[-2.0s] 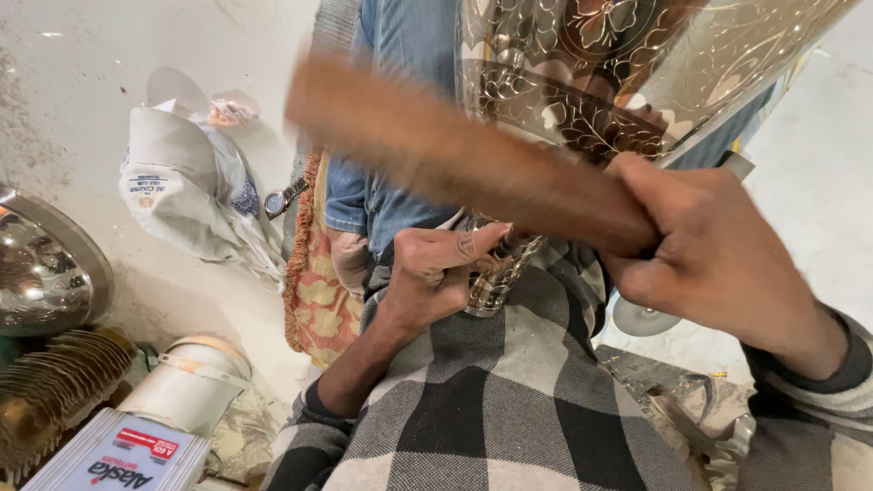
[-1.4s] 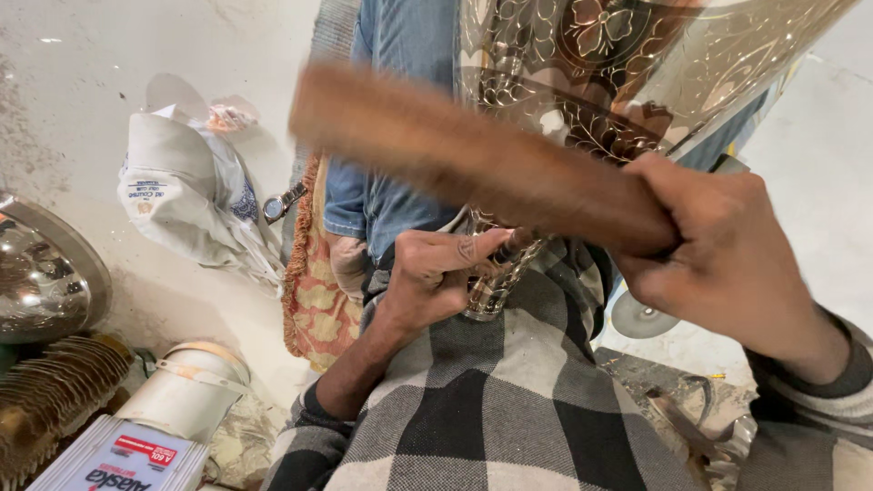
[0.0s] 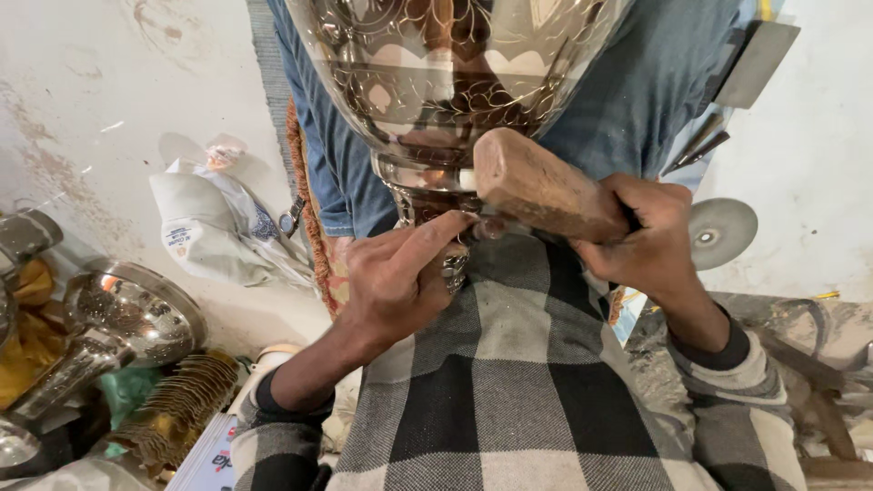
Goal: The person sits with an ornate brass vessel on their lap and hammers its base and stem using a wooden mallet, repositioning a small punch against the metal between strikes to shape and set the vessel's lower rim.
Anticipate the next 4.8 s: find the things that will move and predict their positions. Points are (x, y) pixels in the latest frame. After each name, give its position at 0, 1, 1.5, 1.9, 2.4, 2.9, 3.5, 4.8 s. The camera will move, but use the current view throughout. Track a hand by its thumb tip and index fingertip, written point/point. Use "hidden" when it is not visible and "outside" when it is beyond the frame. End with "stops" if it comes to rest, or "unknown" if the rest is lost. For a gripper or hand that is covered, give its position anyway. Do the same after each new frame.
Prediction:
wooden mallet stick: (562, 195) (763, 91) (616, 174) (778, 98) (595, 164) (591, 161) (612, 154) (570, 142)
small metal punch: (482, 228) (470, 219) (470, 226) (473, 218) (469, 217) (473, 213) (471, 215) (419, 220)
ornate engraved brass vessel: (447, 68) (447, 60) (449, 51) stops
left hand: (431, 238)/(458, 211) (425, 243)/(451, 204) (421, 253)/(454, 205) (424, 243)/(452, 201) (420, 247)/(450, 204) (421, 254)/(447, 199) (417, 257)/(448, 199) (422, 223)/(420, 208)
right hand: (576, 230)/(603, 212) (642, 175)/(664, 155) (650, 191)/(651, 152) (653, 184)/(647, 147) (636, 190)/(644, 161) (641, 178)/(650, 160) (648, 188)/(662, 158) (549, 212)/(571, 184)

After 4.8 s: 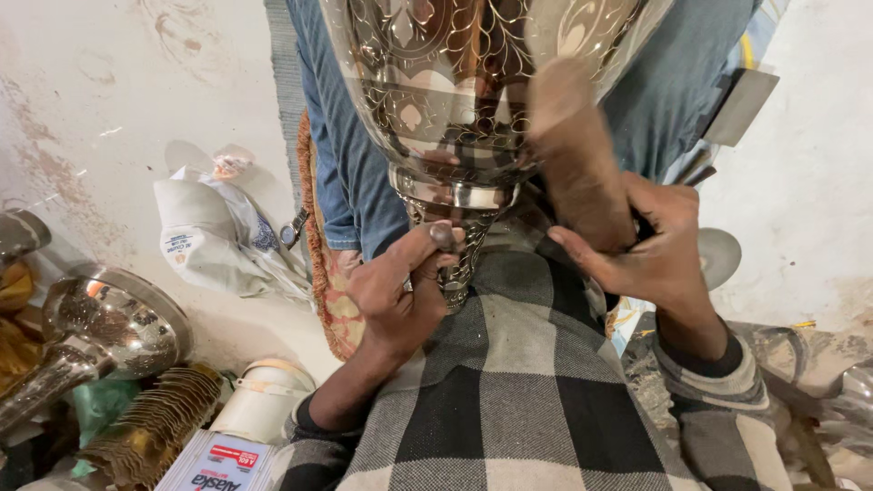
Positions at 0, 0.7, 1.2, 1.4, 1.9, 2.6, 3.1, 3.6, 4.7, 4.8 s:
wooden mallet stick: (584, 170) (456, 126) (465, 220) (501, 214) (508, 175) (558, 231) (532, 224) (518, 228) (456, 237) (517, 237)
small metal punch: (442, 236) (452, 239) (458, 244) (460, 246) (466, 252) hidden hidden hidden hidden hidden
ornate engraved brass vessel: (477, 79) (536, 42) (481, 75) (484, 73) (481, 65) stops
left hand: (444, 239)/(445, 225) (423, 249)/(436, 245) (423, 248)/(441, 244) (426, 244)/(443, 246) (445, 241)/(449, 222) (433, 246)/(444, 241) (432, 245)/(443, 245) (430, 254)/(440, 242) (428, 253)/(437, 247) (431, 253)/(437, 251)
right hand: (561, 234)/(583, 209) (562, 237)/(561, 206) (568, 250)/(572, 215) (592, 248)/(596, 206) (568, 233)/(569, 188) (584, 235)/(593, 222) (571, 229)/(584, 218) (564, 242)/(563, 220) (565, 246)/(556, 214) (563, 234)/(563, 214)

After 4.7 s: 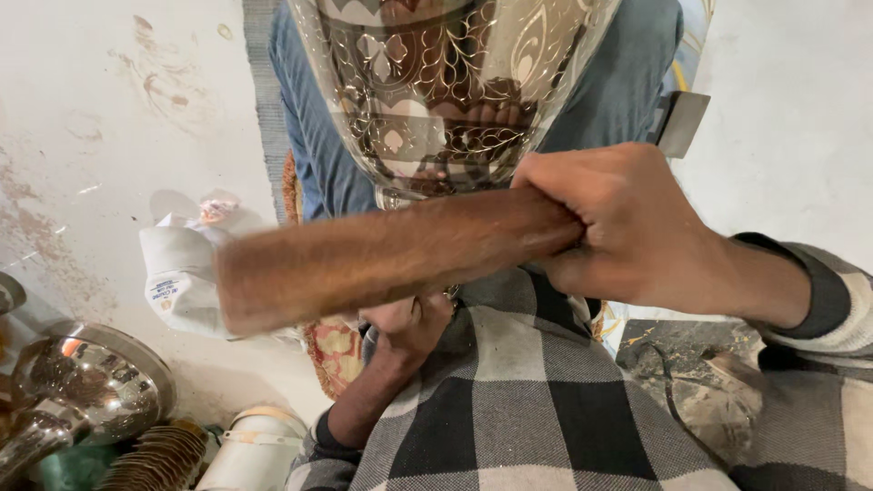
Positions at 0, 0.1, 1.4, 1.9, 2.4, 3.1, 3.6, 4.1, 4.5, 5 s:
wooden mallet stick: (443, 243) (500, 239) (431, 254) (389, 256) (387, 248) (391, 190) (574, 482) (565, 451) (666, 248) (579, 263)
small metal punch: hidden hidden hidden hidden hidden (381, 251) (370, 211) (395, 212) (482, 262) (487, 281)
ornate engraved brass vessel: (447, 89) (446, 92) (443, 98) (441, 95) (440, 95) (446, 81) (452, 103) (450, 120) stops
left hand: (417, 268)/(425, 261) (419, 268)/(425, 265) (414, 274)/(421, 286) (409, 281)/(416, 286) (403, 280)/(408, 297) (394, 258)/(401, 248) (403, 233)/(378, 200) (416, 247)/(410, 216) (435, 260)/(484, 241) (444, 265)/(510, 260)
right hand: (544, 242)/(533, 212) (541, 233)/(538, 212) (513, 244)/(510, 215) (500, 240)/(491, 203) (496, 241)/(497, 204) (474, 238)/(462, 209) (775, 483)/(714, 477) outside (571, 271)/(582, 261) (561, 293)/(589, 280)

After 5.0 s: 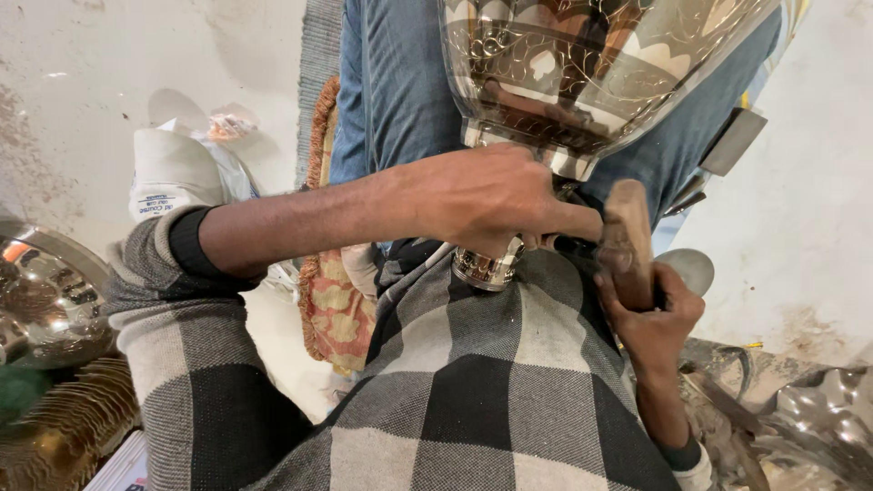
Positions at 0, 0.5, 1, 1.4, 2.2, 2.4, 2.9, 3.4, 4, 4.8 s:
wooden mallet stick: (629, 252) (710, 282) (665, 273) (670, 280) (739, 290) (768, 299) (663, 271) (715, 277) (742, 279) (668, 263)
small metal punch: (573, 247) (585, 242) (583, 239) (589, 239) (590, 237) (588, 235) (587, 234) (592, 233) stops
ornate engraved brass vessel: (580, 61) (582, 59) (587, 55) (589, 52) (595, 44) (596, 42) (596, 46) (599, 41) stops
left hand: (522, 223)/(609, 227) (518, 228)/(595, 219) (523, 221)/(591, 218) (530, 220)/(616, 219) (519, 213)/(608, 212) (520, 219)/(602, 211) (521, 216)/(603, 212) (527, 206)/(616, 215) (522, 210)/(600, 207) (534, 209)/(620, 208)
right hand: (604, 279)/(635, 272) (654, 291)/(668, 294) (649, 284)/(665, 281) (639, 300)/(658, 287) (661, 288)/(682, 287) (655, 290)/(679, 288) (655, 295)/(673, 294) (653, 280)/(667, 283) (651, 278)/(665, 282) (655, 293)/(677, 283)

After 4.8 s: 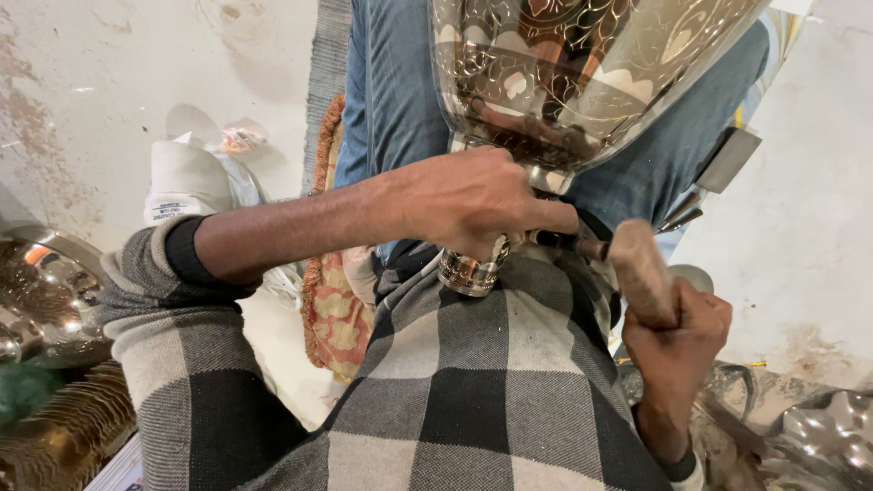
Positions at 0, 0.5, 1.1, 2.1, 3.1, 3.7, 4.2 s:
wooden mallet stick: (647, 278) (700, 293) (670, 271) (639, 225) (652, 239) (700, 238) (692, 231)
small metal punch: (563, 241) (565, 245) (567, 239) (564, 219) (552, 215) stops
ornate engraved brass vessel: (567, 68) (569, 64) (571, 67) (571, 62) (572, 65) (574, 57) (578, 53)
left hand: (510, 224)/(588, 224) (511, 213)/(580, 222) (511, 217)/(586, 217) (498, 209)/(564, 199) (491, 217)/(552, 194) stops
right hand: (635, 307)/(654, 297) (633, 296)/(645, 293) (638, 290)/(656, 270) (608, 262)/(634, 249) (676, 275)/(685, 255) (670, 246)/(684, 247) (673, 253)/(697, 241)

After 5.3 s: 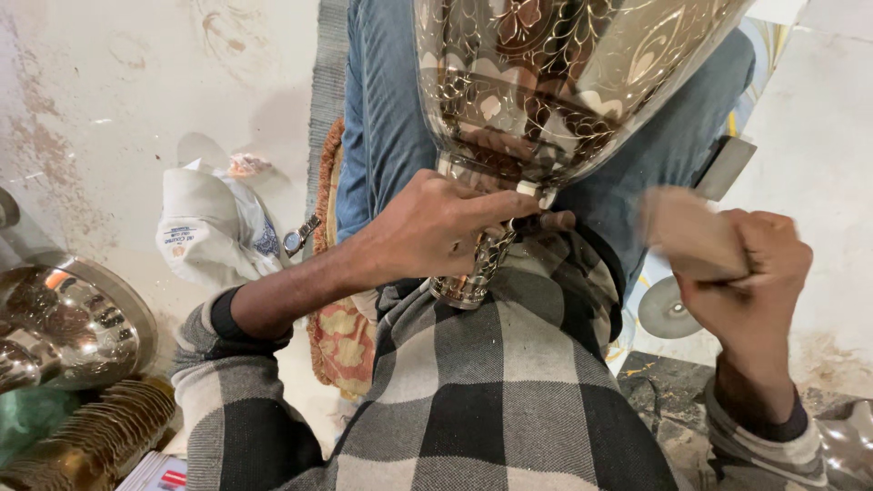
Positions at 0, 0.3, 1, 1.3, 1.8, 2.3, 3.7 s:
wooden mallet stick: (696, 239) (741, 241) (656, 232) (674, 231) (750, 261) (778, 264) (698, 250)
ornate engraved brass vessel: (552, 75) (552, 78) (557, 69) (560, 69) (563, 62) (564, 62) (573, 49)
left hand: (477, 232)/(532, 195) (483, 224)/(536, 203) (486, 222)/(539, 202) (490, 220)/(539, 203) (490, 220)/(542, 206) (494, 223)/(547, 201) (486, 203)/(545, 202)
right hand: (671, 260)/(699, 236) (662, 247)/(680, 259) (684, 273)/(699, 251) (656, 254)/(689, 245) (663, 253)/(695, 247) (671, 261)/(695, 256) (663, 248)/(693, 234)

